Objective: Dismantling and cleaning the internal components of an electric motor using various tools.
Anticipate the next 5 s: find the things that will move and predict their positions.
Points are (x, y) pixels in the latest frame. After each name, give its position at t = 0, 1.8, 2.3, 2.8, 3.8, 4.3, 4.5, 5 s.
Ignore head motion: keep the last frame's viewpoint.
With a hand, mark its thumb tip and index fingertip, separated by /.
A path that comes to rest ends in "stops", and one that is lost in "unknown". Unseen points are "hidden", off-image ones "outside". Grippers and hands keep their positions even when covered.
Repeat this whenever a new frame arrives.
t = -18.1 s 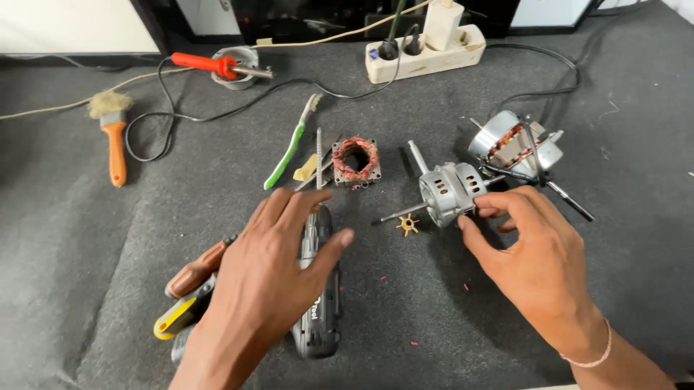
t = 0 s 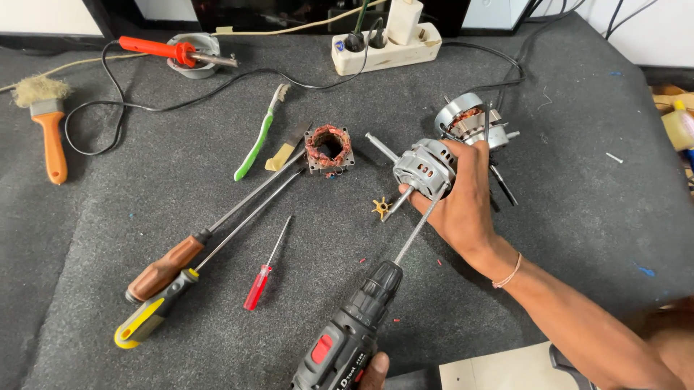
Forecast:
black cordless drill: (343, 344) hidden hidden (110, 330) (81, 308) (93, 325) (89, 317) (88, 309)
right hand: (404, 189)/(437, 146) (399, 187)/(433, 132) (422, 183)/(439, 136) (430, 177)/(438, 144) (426, 188)/(446, 166) (428, 185)/(444, 150) (429, 181)/(444, 148) (420, 206)/(438, 143)

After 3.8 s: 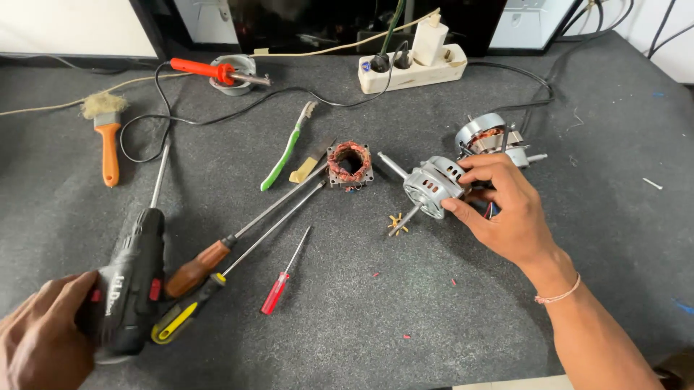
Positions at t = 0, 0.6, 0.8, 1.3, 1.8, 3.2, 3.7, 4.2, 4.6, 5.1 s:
black cordless drill: (130, 298) (139, 314) (136, 306) stops
brown-handled screwdriver: (230, 241) (230, 241) (230, 241) (239, 247) (320, 378) (361, 320) (371, 322) (391, 329) (396, 349) (396, 338)
left hand: (93, 315)/(90, 275) (91, 374)/(101, 294) (95, 342)/(101, 290) (223, 277)/(206, 272) (314, 378)/(305, 386) (357, 353)/(341, 335) (338, 345)/(369, 326) (377, 358)/(379, 324) (377, 387)/(386, 341) (355, 357)/(394, 333)
right hand: (446, 204)/(467, 182) (449, 200)/(465, 166) (449, 196)/(465, 164) (440, 221)/(459, 159) (432, 216)/(449, 152) (435, 211)/(453, 146) (436, 209)/(453, 147) (439, 205)/(455, 147) (426, 210)/(455, 154) (430, 206)/(453, 150)

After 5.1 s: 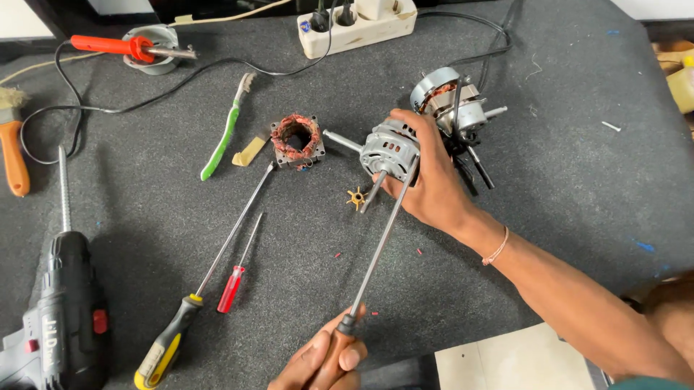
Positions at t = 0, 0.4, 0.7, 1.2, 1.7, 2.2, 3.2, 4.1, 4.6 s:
brown-handled screwdriver: (348, 323) (339, 322) (341, 326) (252, 342) (279, 321) stops
yellow and black screwdriver: (194, 299) (194, 299) (194, 299) (194, 299) (184, 311) (312, 338) (320, 312) stops
left hand: (318, 343)/(357, 312) (318, 339)/(348, 307) (337, 338)/(342, 305) (275, 342)/(268, 314) (181, 349)/(157, 342) (308, 355)/(307, 337) (314, 335)/(309, 317) (316, 331)/(319, 316) (318, 333)/(318, 314)
right hand: (380, 177)/(394, 114) (380, 174)/(396, 114) (380, 177)/(395, 115) (374, 184)/(387, 119) (378, 193)/(389, 119) (379, 186)/(390, 116) stops

